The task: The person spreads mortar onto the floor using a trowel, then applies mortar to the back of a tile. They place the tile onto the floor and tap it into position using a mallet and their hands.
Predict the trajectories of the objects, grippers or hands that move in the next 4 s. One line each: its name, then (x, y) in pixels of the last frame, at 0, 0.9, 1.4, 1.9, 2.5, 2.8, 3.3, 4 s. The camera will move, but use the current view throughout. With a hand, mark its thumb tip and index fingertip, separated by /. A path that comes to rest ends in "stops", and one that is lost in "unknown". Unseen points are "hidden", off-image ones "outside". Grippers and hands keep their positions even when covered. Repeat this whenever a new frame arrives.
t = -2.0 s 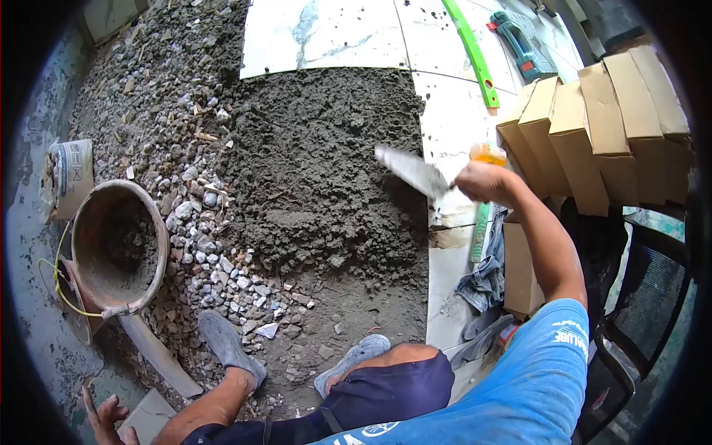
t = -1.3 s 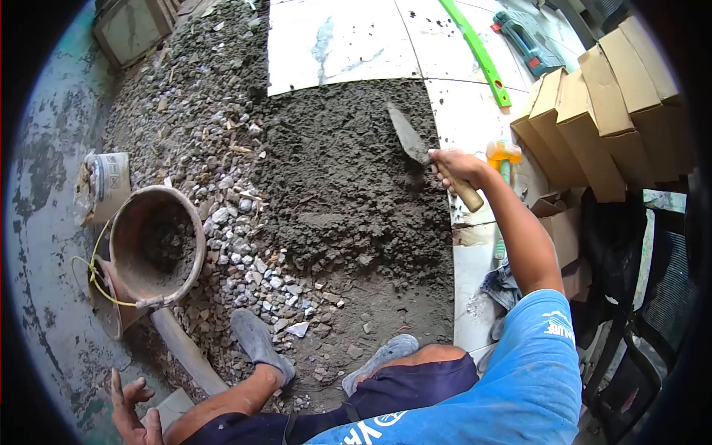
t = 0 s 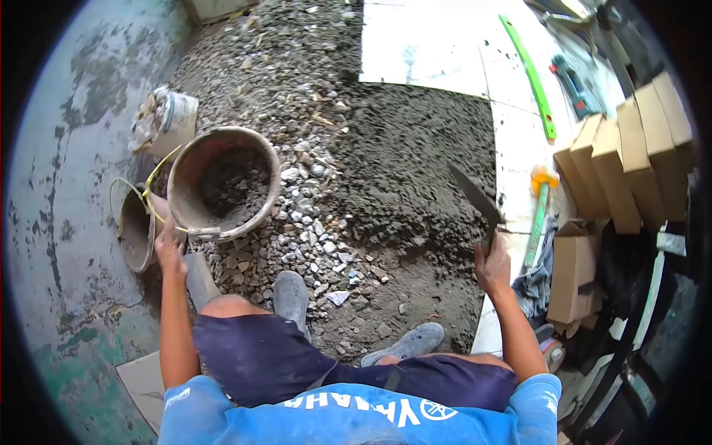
steel trowel with wooden handle: (482, 206) (245, 225) (259, 224) (350, 227) (389, 164) (393, 116) (392, 130) (385, 222)
large mortar bucket with yellow handle: (224, 185) (241, 193) (223, 186) (227, 180) stops
left hand: (170, 221)/(172, 222) (215, 228)/(213, 209) (173, 227)/(182, 213) (313, 192)/(333, 183) (326, 130)/(345, 129) unknown
right hand: (478, 244)/(490, 236) (258, 241)/(268, 236) (273, 254)/(285, 259) (362, 248)/(358, 257) (409, 174)/(427, 175) (409, 121)/(423, 122) (414, 131)/(428, 141) (407, 231)/(419, 233)

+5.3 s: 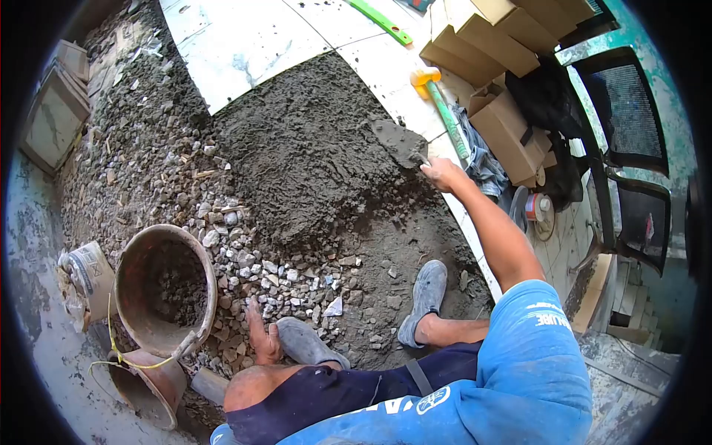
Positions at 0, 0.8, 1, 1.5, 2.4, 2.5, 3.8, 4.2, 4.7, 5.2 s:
steel trowel with wooden handle: (407, 149) (300, 162) (315, 113) (346, 73) (205, 144) (220, 134) (342, 102) (406, 134) (370, 118) (325, 69)
left hand: (275, 323)/(255, 301) (305, 324)/(282, 304) (305, 323)/(281, 303) (305, 321)/(282, 303) (303, 323)/(281, 303) (301, 324)/(280, 304) (304, 318)/(281, 299) stops
right hand: (419, 169)/(429, 167) (333, 171)/(341, 163) (337, 125)/(349, 123) (354, 82)/(357, 90) (206, 146)/(213, 155) (227, 144)/(234, 152) (355, 128)/(358, 131) (398, 158)/(400, 163) (351, 126)/(343, 129) (307, 74)/(305, 84)

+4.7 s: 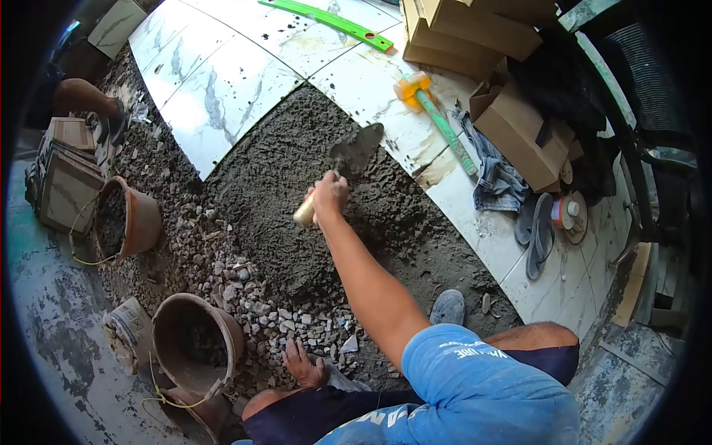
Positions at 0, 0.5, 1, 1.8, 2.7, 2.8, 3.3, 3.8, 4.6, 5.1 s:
steel trowel with wooden handle: (350, 158) (290, 116) (299, 109) (393, 183) (324, 267) (315, 287) (309, 265) (198, 331) (267, 297) (307, 266)
left hand: (322, 357)/(298, 341) (322, 358)/(297, 342) (323, 358)/(300, 343) (321, 360)/(299, 344) (315, 362)/(292, 348) (312, 361)/(290, 347) (230, 390)/(222, 376) (206, 384)/(198, 379) (198, 389)/(192, 381) (199, 394)/(195, 383)
right hand: (331, 173)/(324, 177) (272, 129)/(274, 137) (276, 121)/(280, 129) (373, 204)/(377, 208) (343, 272)/(355, 282) (337, 294)/(351, 300) (338, 284)/(338, 267) (212, 329)/(206, 319) (298, 312)/(307, 298) (329, 248)/(336, 238)

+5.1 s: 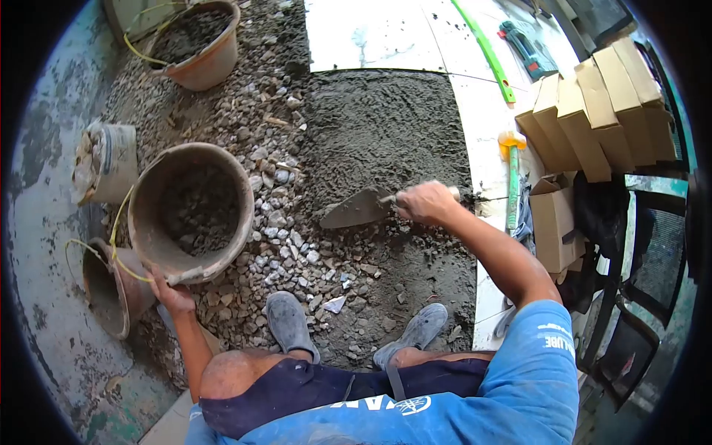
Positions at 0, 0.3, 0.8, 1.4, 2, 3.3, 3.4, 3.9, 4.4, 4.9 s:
steel trowel with wooden handle: (367, 208) (374, 119) (373, 109) (470, 115) (481, 173) (410, 137) (470, 55) (236, 193) (325, 247) (280, 241)
left hand: (152, 270)/(151, 255) (153, 266)/(151, 252) (154, 265)/(150, 256) (156, 263)/(159, 253) (156, 263)/(160, 255) (163, 255)/(164, 250) (163, 258)/(158, 252) (161, 258)/(151, 252) (151, 249)/(141, 245) (157, 255)/(148, 252)
right hand: (402, 206)/(410, 202) (405, 127)/(413, 127) (400, 122)/(410, 125) (475, 121)/(475, 131) (489, 174)/(489, 184) (439, 208)/(449, 191) (452, 172)/(469, 147) (273, 236)/(290, 240) (354, 270)/(370, 274) (308, 264)/(308, 253)

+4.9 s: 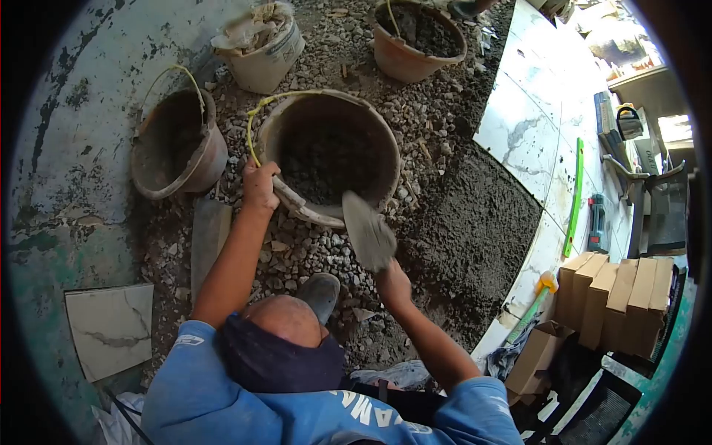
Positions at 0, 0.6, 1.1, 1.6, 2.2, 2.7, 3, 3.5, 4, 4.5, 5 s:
steel trowel with wooden handle: (372, 239) (377, 232) (447, 294) (462, 249) (465, 241) (287, 299) (171, 303) (161, 303) (144, 327) (186, 267) (166, 294)
large mortar bucket with yellow handle: (327, 157) (326, 153) (339, 138) (332, 72) stops
white marble-patterned tile: (110, 330) (110, 330) (110, 330) (110, 330) (110, 330) (110, 330) (99, 330) (124, 351) (96, 388) (117, 355) (110, 380)
left hand: (275, 165)/(268, 155) (274, 166)/(266, 155) (291, 142)/(283, 129) (277, 77)/(275, 81) (208, 398)/(200, 390) (84, 373)/(72, 364) (87, 338)/(68, 330) (102, 365)/(103, 364) unknown
right hand: (381, 272)/(387, 264) (379, 263)/(381, 283) (447, 325)/(452, 337) (459, 284)/(462, 293) (480, 305)/(480, 297) (313, 375)/(322, 369) (184, 373)/(195, 369) (174, 367)/(184, 362) (142, 381)/(166, 377) (174, 314)/(183, 329) (157, 352)/(182, 364)

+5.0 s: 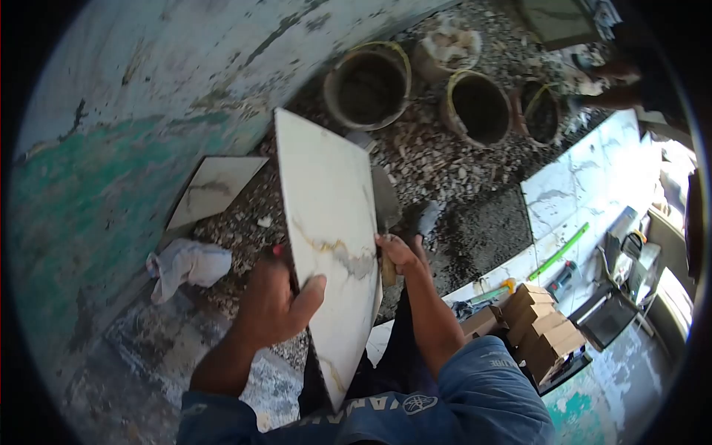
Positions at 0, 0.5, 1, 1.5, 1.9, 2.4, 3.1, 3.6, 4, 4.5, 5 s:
steel trowel with wooden handle: (386, 209) (393, 158) (486, 279) (534, 146) (526, 151) (414, 103) (321, 110) (330, 130) (332, 135) (325, 125) (332, 141)
pinkish bucket with yellow handle: (368, 88) (368, 88) (368, 88) (368, 88) (368, 88) (371, 94) (320, 134) (320, 147) stops
white marble-patterned tile: (332, 245) (340, 208) (438, 166) (474, 99) (473, 93) (463, 95) stops
left hand: (320, 279)/(319, 268) (264, 59)/(301, 68) (380, 65)/(379, 84) (458, 48)/(434, 53) (456, 58)/(435, 49) (331, 89)/(323, 95) (303, 114)/(297, 114) (304, 123)/(297, 125) stops
right hand: (374, 234)/(372, 240) (389, 203)/(392, 210) (502, 246)/(487, 246) (510, 147)/(510, 154) (503, 156)/(504, 162) (433, 135)/(436, 126) (336, 120)/(336, 108) (337, 145)/(343, 140) (343, 158)/(346, 157) (337, 140)/(342, 137) (346, 162)/(350, 152)

